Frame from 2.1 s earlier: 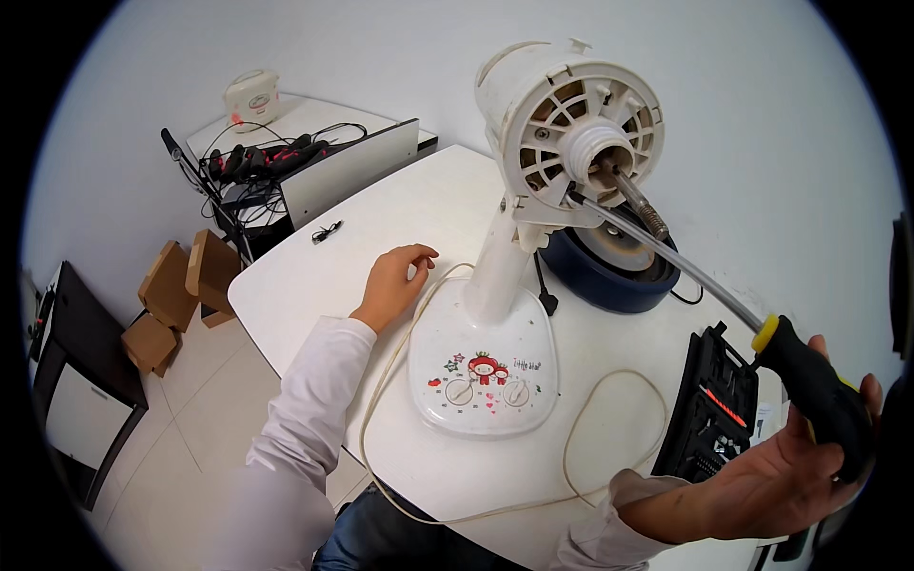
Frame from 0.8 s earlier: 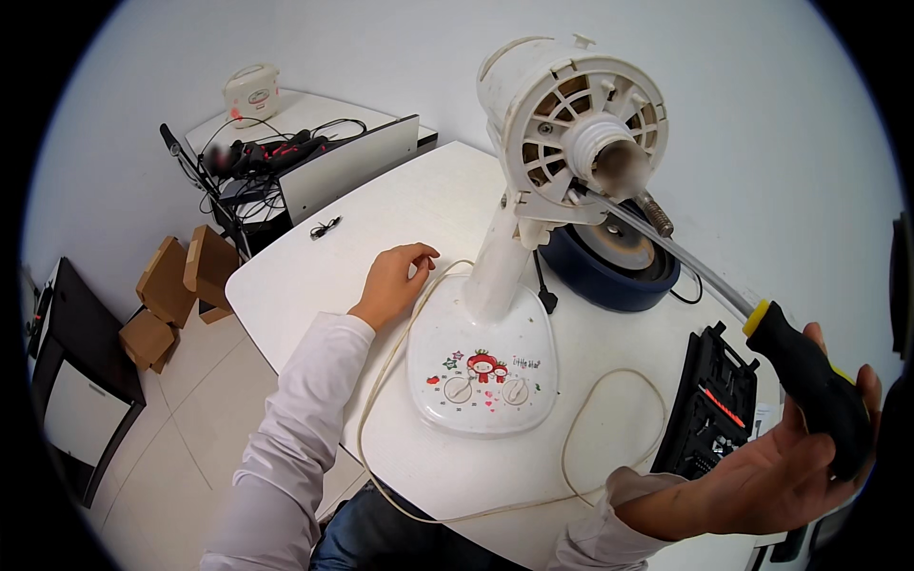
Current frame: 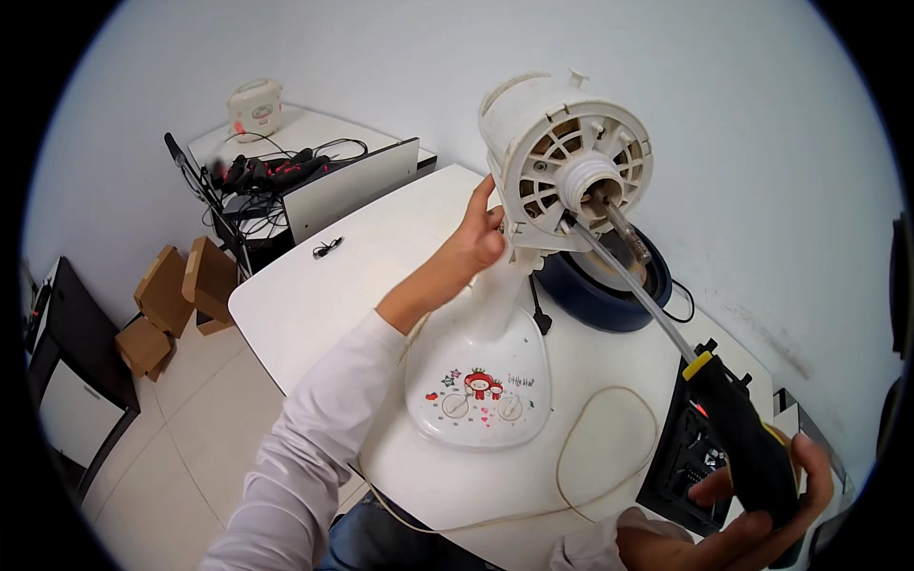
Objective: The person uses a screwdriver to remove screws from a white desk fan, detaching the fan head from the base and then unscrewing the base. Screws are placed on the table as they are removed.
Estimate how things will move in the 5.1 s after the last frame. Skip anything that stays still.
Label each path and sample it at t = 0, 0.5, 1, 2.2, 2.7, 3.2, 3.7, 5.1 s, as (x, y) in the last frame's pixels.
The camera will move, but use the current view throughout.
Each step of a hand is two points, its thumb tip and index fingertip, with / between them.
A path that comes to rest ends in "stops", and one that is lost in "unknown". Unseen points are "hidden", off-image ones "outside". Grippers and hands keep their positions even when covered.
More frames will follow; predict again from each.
black and yellow screwdriver: (701, 371) (677, 388) (700, 381) (635, 385) (657, 399) (644, 392) (636, 422) (627, 400)
small metal screw: (566, 216) (566, 216) hidden (531, 217) (573, 223) (562, 220) (589, 227) (567, 223)
left hand: (496, 220)/(504, 174) (519, 234)/(531, 188) unknown
right hand: (770, 527)/(799, 434) (668, 527)/(763, 493) (785, 507)/(819, 440) outside/(751, 535) (636, 541)/outside (656, 529)/(748, 500) (607, 550)/(610, 570) (586, 539)/(623, 546)

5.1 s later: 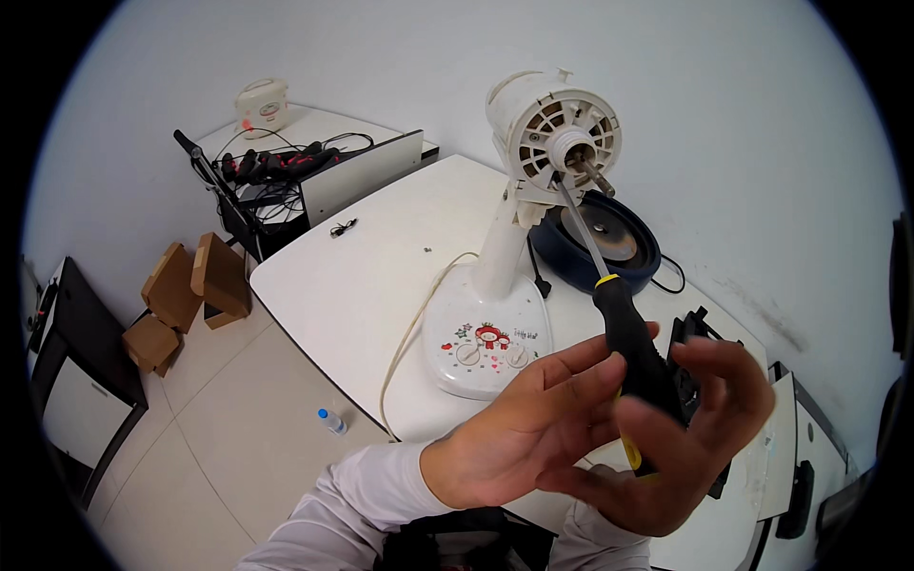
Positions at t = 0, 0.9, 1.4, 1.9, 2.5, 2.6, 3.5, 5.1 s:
black and yellow screwdriver: (610, 290) (618, 293) (610, 298) (613, 289) (616, 292) (613, 295) (614, 308) (580, 332)
small metal screw: (556, 176) (555, 176) (555, 176) (554, 177) (555, 178) (558, 179) (564, 180) (425, 250)
left hand: (606, 351)/(646, 345) (616, 340)/(653, 327) (607, 330)/(644, 326) (596, 315)/(647, 314) (602, 316)/(649, 311) (596, 307)/(645, 307) (597, 322)/(634, 322) (420, 251)/(423, 241)
right hand: (596, 422)/(626, 401) (587, 415)/(670, 384) (562, 421)/(590, 391) (623, 405)/(692, 365) (614, 415)/(656, 397) (613, 423)/(633, 408) (585, 434)/(613, 396) (636, 425)/(647, 403)

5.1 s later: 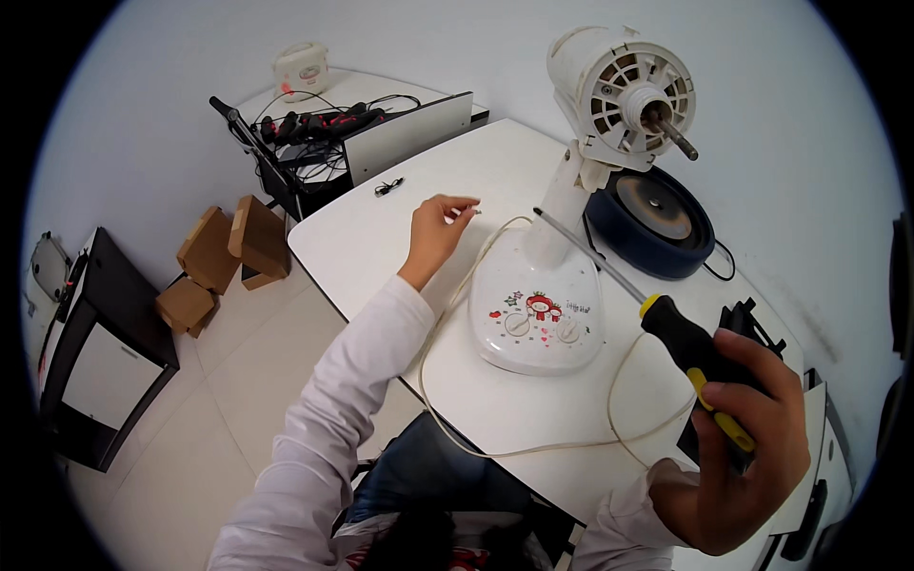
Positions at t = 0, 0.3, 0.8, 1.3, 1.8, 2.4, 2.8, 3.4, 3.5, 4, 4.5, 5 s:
black and yellow screwdriver: (654, 310) (652, 308) (775, 310) (751, 256) (751, 251) (747, 242) (720, 243) (727, 242) (716, 239) (709, 240) (726, 243) (725, 255)
left hand: (472, 213)/(475, 202) (471, 220)/(470, 212) (480, 221)/(478, 218) (481, 225)/(478, 218) (480, 224)/(478, 217) (543, 167)/(548, 157) (608, 183)/(585, 136) (612, 184)/(593, 144) (612, 183)/(593, 144) (612, 187)/(592, 148) (615, 189)/(594, 147) (604, 186)/(572, 140)
right hand: (699, 420)/(718, 398) (697, 402)/(712, 378) (802, 437)/(831, 415) (786, 370)/(821, 359) (786, 364)/(821, 350) (783, 353)/(810, 343) (725, 386)/(802, 376) (741, 391)/(743, 356) (726, 389)/(706, 368) (697, 437)/(777, 481) (757, 452)/(801, 462) (750, 428)/(727, 507)

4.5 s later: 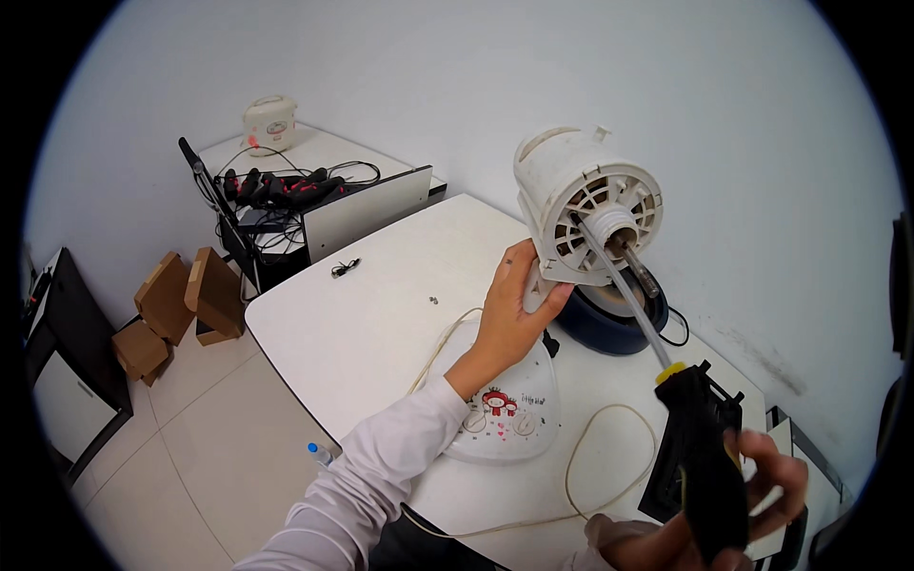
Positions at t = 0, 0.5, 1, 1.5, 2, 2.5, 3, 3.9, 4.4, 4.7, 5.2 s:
black and yellow screwdriver: (674, 378) (674, 375) (655, 387) (655, 382) (652, 380) (641, 380) (639, 379) (627, 390) (622, 393) (628, 390) (631, 401)
left hand: (567, 288)/(547, 244) (556, 289)/(526, 240) (677, 520)/(683, 435) (668, 501)/(685, 420) (658, 492)/(667, 413) (647, 489)/(671, 408) (643, 464)/(680, 410) (613, 450)/(640, 376) (615, 419)/(641, 361) (619, 423)/(635, 368) (600, 437)/(624, 368)
right hand: (698, 541)/(732, 555) (696, 513)/outside (643, 523)/outside (626, 537)/(673, 556) (611, 546)/(705, 564) outside outside (582, 539)/(613, 567) (564, 532)/(567, 569) (589, 521)/outside (571, 516)/(622, 532)

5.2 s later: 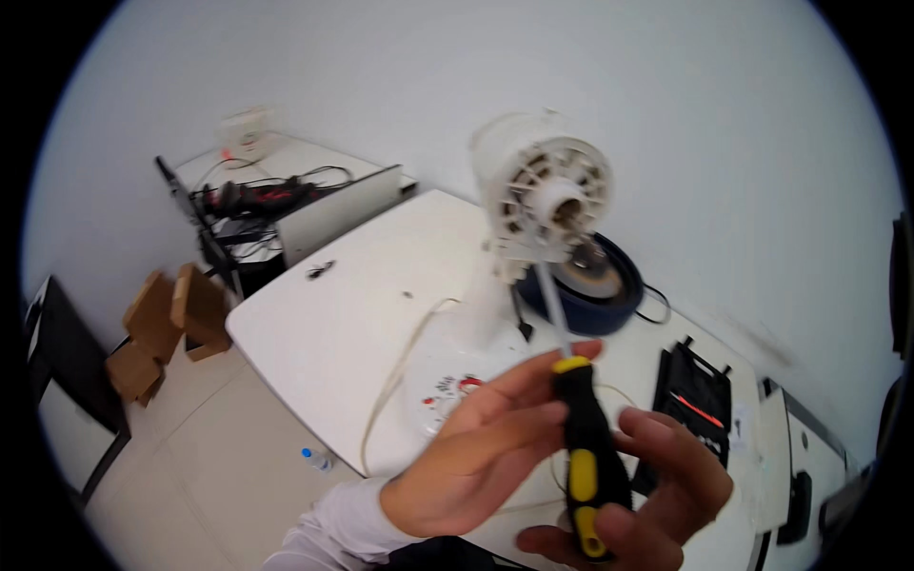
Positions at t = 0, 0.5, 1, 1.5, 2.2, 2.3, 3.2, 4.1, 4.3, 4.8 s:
black and yellow screwdriver: (573, 371) (563, 356) (505, 350) (475, 340) (547, 349) (599, 353) (598, 366) stops
small metal screw: hidden hidden hidden hidden (465, 219) (510, 215) (510, 221) (501, 218) stops
left hand: (544, 409)/(571, 341) (515, 420)/(525, 351) (460, 358)/(501, 324) (458, 352)/(490, 322) (549, 345)/(591, 313) (571, 350)/(603, 314) (585, 357)/(630, 334) (577, 352)/(622, 332) (580, 352)/(623, 335) (585, 354)/(627, 338)
right hand: (525, 492)/(566, 506) (562, 493)/(618, 456) (541, 483)/(568, 453) (526, 505)/(539, 470) (545, 514)/(544, 550) (570, 518)/(562, 567) (569, 498)/(555, 510) (553, 489)/(545, 494) (556, 488)/(549, 493) (565, 488)/(548, 497)

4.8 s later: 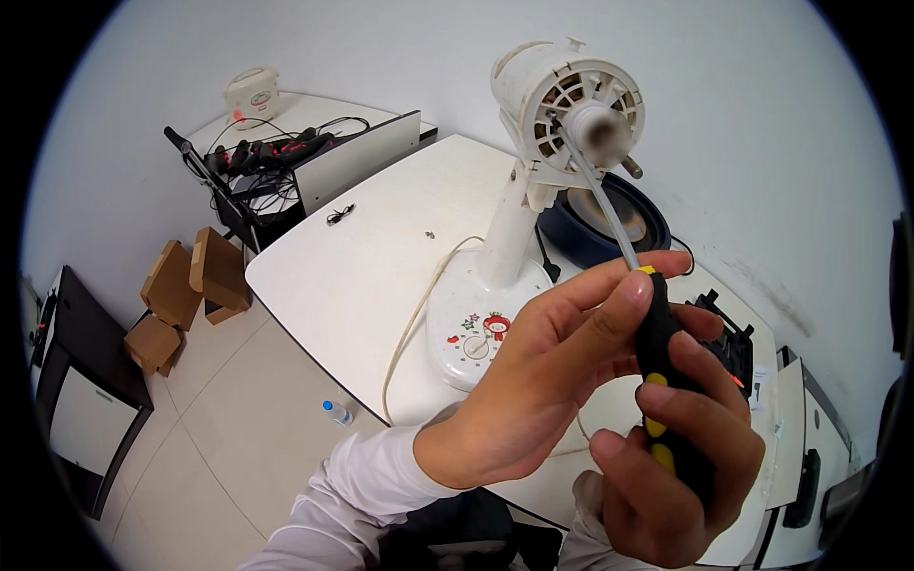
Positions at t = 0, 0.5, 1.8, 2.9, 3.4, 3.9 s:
black and yellow screwdriver: (650, 278) (648, 280) (632, 279) (628, 282) (658, 273) (631, 287)
small metal screw: (553, 116) (552, 122) (541, 128) (547, 116) (569, 106) (539, 136)
left hand: (642, 265)/(677, 265) (640, 262)/(679, 269) (618, 265)/(655, 259) (617, 262)/(645, 260) (592, 238)/(624, 210) (529, 139)/(558, 136)
right hand: (612, 427)/(596, 435) (616, 425)/(595, 433) (601, 427)/(574, 435) (613, 429)/(687, 375) (643, 403)/(719, 391) (629, 412)/(672, 411)

